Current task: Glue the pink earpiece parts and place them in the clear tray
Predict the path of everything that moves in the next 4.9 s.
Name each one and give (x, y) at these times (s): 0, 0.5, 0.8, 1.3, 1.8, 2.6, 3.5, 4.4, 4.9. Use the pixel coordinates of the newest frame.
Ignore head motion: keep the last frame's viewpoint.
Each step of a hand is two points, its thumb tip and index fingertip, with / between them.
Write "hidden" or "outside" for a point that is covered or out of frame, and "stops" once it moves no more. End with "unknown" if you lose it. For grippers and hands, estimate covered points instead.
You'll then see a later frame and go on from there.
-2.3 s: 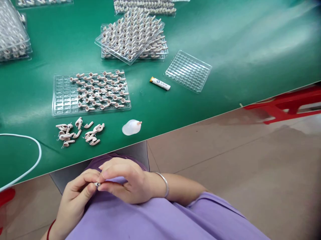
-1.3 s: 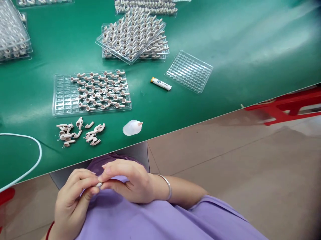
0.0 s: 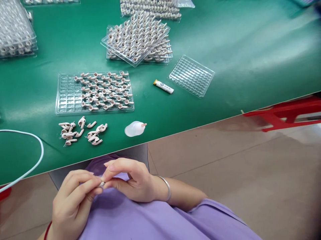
pale pink earpiece: (102, 185) (101, 182) (102, 182) (102, 179) (103, 181) (98, 179) (101, 179) (101, 180) (99, 182)
left hand: (94, 187)/(102, 183) (98, 184)/(104, 183) (99, 184)/(105, 182) (99, 178)/(107, 180) (101, 185)/(106, 183) (96, 174)/(103, 181) (98, 185)/(103, 176) (97, 183)/(103, 178) (100, 181)/(105, 179)
right hand: (108, 187)/(109, 173) (109, 182)/(110, 169) (109, 182)/(113, 168) (110, 177)/(113, 160) (110, 179)/(114, 164) (111, 173)/(108, 162) (114, 177)/(114, 168) (112, 181)/(111, 167) (112, 181)/(110, 172)

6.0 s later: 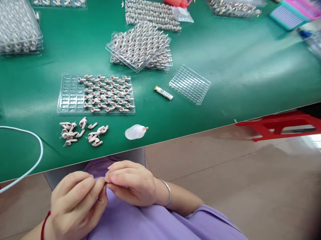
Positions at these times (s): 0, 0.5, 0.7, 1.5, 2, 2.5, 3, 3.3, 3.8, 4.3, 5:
pale pink earpiece: (105, 184) (104, 185) (104, 184) (103, 181) (105, 181) (106, 182) (106, 183) (105, 183) (105, 182) (105, 182) (101, 173)
left hand: (99, 183)/(103, 184) (98, 184)/(103, 186) (98, 182)/(104, 184) (99, 181)/(106, 176) (99, 183)/(104, 182) (100, 185)/(105, 183) (100, 186)/(104, 183) (99, 185)/(103, 183) (100, 186)/(103, 183) (101, 185)/(103, 184) (100, 178)/(106, 183)
right hand: (111, 188)/(109, 183) (114, 194)/(108, 194) (113, 193)/(108, 193) (112, 179)/(107, 177) (110, 184)/(109, 181) (109, 185)/(108, 183) (109, 186)/(107, 184) (109, 185)/(107, 183) (109, 185)/(106, 184) (108, 185)/(106, 184) (108, 176)/(103, 169)

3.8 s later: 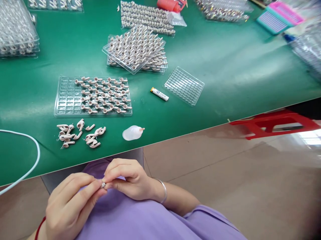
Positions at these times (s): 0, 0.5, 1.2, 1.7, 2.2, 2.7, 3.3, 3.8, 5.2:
pale pink earpiece: (103, 185) (103, 184) (99, 175) (99, 177) (100, 179) (100, 178) (100, 180) (100, 179) (79, 160)
translucent glue squeeze bottle: (133, 133) (133, 133) (133, 133) (133, 133) (133, 133) (133, 133) (133, 133) (133, 133) (107, 156)
left hand: (98, 188)/(101, 185) (99, 187)/(101, 186) (98, 180)/(104, 185) (100, 179)/(105, 189) (101, 180)/(109, 179) (100, 181)/(110, 178) (99, 184)/(109, 180) (99, 185)/(109, 180) (81, 161)/(81, 162)
right hand: (107, 187)/(104, 186) (106, 187)/(104, 186) (106, 178)/(101, 171) (106, 178)/(99, 176) (107, 179)/(101, 178) (106, 179)/(100, 178) (105, 180)/(100, 180) (105, 180)/(99, 179) (104, 169)/(105, 148)

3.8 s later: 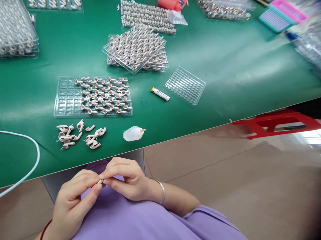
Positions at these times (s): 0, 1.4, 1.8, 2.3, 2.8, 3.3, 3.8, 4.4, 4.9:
pale pink earpiece: (101, 181) (80, 161) (81, 161) (81, 161) (81, 161) (81, 161) (81, 160) (82, 169) (94, 170)
translucent glue squeeze bottle: (133, 133) (108, 158) (108, 163) (108, 163) (108, 163) (108, 163) (107, 162) (129, 134) (131, 131)
left hand: (99, 187)/(110, 183) (81, 163)/(81, 164) (83, 162)/(82, 162) (83, 163)/(82, 162) (83, 163)/(82, 162) (83, 163)/(82, 162) (83, 164)/(82, 162) (82, 170)/(84, 167) (94, 169)/(96, 169)
right hand: (106, 183)/(100, 181) (105, 171)/(106, 149) (106, 172)/(102, 154) (105, 171)/(102, 155) (105, 171)/(102, 155) (106, 171)/(102, 156) (106, 170)/(103, 156) (126, 144)/(130, 129) (103, 171)/(101, 171)

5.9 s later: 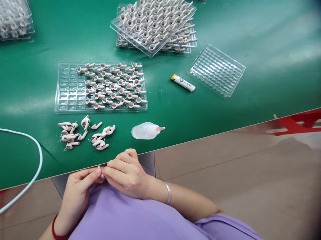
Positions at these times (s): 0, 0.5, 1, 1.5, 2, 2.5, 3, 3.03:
pale pink earpiece: (100, 171) (100, 170) (101, 169) (101, 173) (101, 179) stops
left hand: (102, 172)/(103, 172) (102, 170)/(102, 169) (104, 169)/(103, 168) (100, 176)/(101, 172) (104, 183)/(104, 180) (98, 182)/(98, 178) (95, 181)/(97, 177) (95, 181)/(97, 177)
right hand: (105, 170)/(104, 171) (105, 169)/(105, 171) (106, 168)/(106, 170) (107, 174)/(104, 173) (112, 184)/(107, 180) (111, 182)/(108, 180) (111, 185)/(121, 189) (111, 185)/(120, 189)

